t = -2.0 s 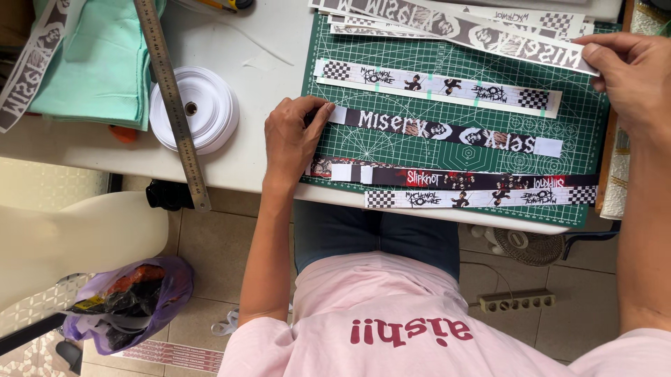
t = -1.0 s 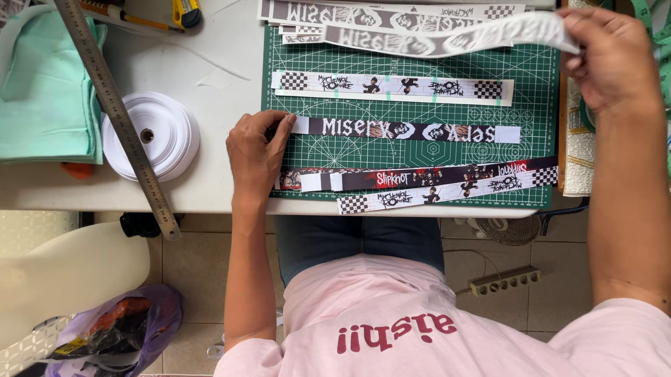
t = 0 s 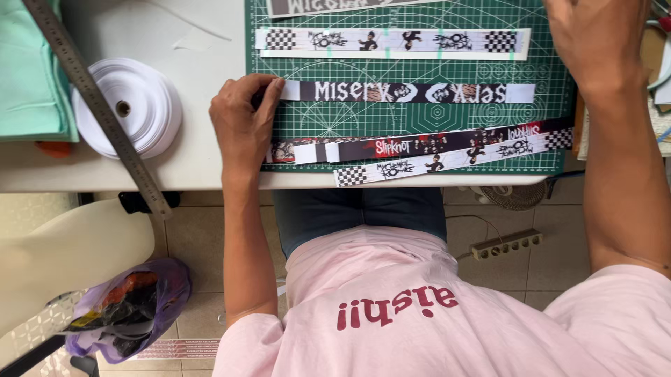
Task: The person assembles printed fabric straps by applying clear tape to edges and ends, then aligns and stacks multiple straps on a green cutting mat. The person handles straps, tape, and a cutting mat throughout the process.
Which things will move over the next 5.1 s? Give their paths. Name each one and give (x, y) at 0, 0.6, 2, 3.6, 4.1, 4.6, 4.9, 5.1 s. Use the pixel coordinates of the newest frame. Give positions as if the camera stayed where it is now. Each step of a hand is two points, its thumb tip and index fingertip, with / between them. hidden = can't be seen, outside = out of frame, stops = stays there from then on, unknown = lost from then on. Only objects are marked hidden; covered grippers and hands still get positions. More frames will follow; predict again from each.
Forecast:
black Misery fabric strap: (419, 92) (424, 86) (420, 87) (376, 56) (139, 31) (116, 53) stops
left hand: (281, 79)/(276, 80) (271, 78)/(267, 78) (275, 76)/(270, 81) (176, 87)/(171, 73) outside outside outside (181, 137)/(175, 124)
right hand: outside/(562, 6) (513, 93)/(513, 73) (504, 99)/(517, 81) unknown

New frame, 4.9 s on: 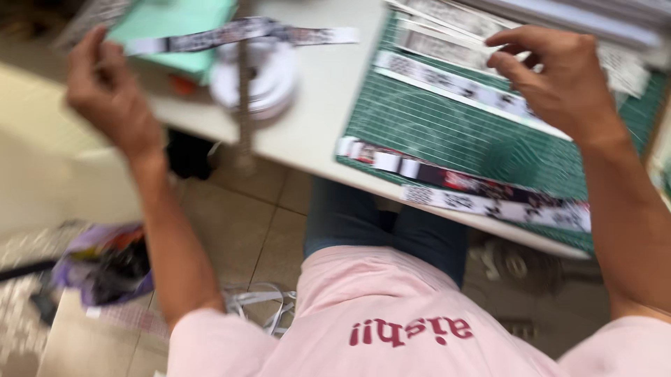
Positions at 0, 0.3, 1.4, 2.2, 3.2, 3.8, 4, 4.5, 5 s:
white checkered fabric strap: (508, 210) (508, 210) (508, 210) (508, 218) (503, 155) (484, 160) stops
gray Misery paper strip: (467, 19) (467, 19) (467, 19) (467, 19) (467, 19) (467, 19) (486, 54) (495, 45) (506, 35)
white checkered paper strip: hidden hidden hidden hidden hidden (575, 60) (575, 60) (599, 68) (623, 76)
left hand: (111, 40)/(105, 21) (311, 100)/(312, 88) (409, 167)/(413, 145) (429, 209)/(435, 189) (433, 125)/(418, 124) (467, 31)/(459, 24) (465, 19)/(459, 15) unknown
right hand: (499, 61)/(499, 43) (649, 139)/(650, 125) (621, 223)/(621, 210) (599, 245)/(608, 236) (611, 191)/(609, 185) (627, 101)/(636, 93) (623, 86)/(638, 77) unknown

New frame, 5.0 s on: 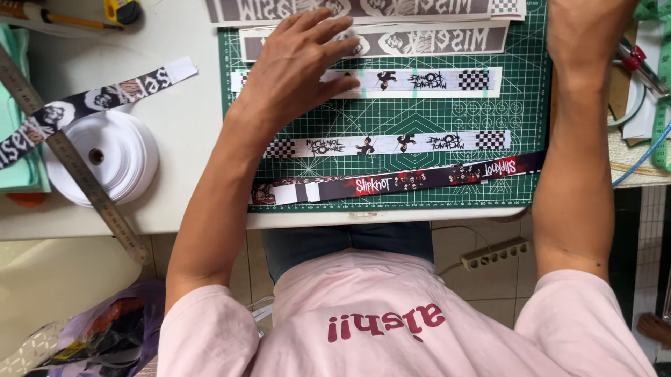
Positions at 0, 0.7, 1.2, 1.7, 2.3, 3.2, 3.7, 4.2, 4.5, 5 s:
white checkered strap taped to paper: (368, 82) (368, 82) (368, 82) (368, 82) (368, 82) (368, 82) (368, 82) (371, 98) (376, 93) (387, 86)
gray Misery paper strip: (375, 43) (375, 43) (375, 43) (375, 43) (377, 59) (372, 56) stops
gray Misery paper strip: (356, 7) (298, 30) (361, 23) stops
white checkered paper strip: (503, 6) (496, 39) (628, 106) (620, 130) (634, 152) (352, 222) (293, 217) (287, 214) (290, 210) (291, 220)
left hand: (353, 85)/(354, 38) (377, 69)/(370, 28) (368, 113)/(370, 87) (363, 110)/(361, 79) (353, 105)/(326, 54) (359, 212)/(382, 185) (294, 198)/(293, 181) (294, 195)/(289, 177) (292, 197)/(291, 174) (298, 201)/(294, 183)
right hand: (547, 8)/outside (576, 76)/(590, 64) (590, 121)/(599, 111) (587, 126)/(590, 119) (595, 133)/(593, 127) (607, 160)/(588, 144) (481, 111)/(499, 69) (485, 114)/(508, 73) (496, 100)/(500, 74) (517, 75)/(514, 66)

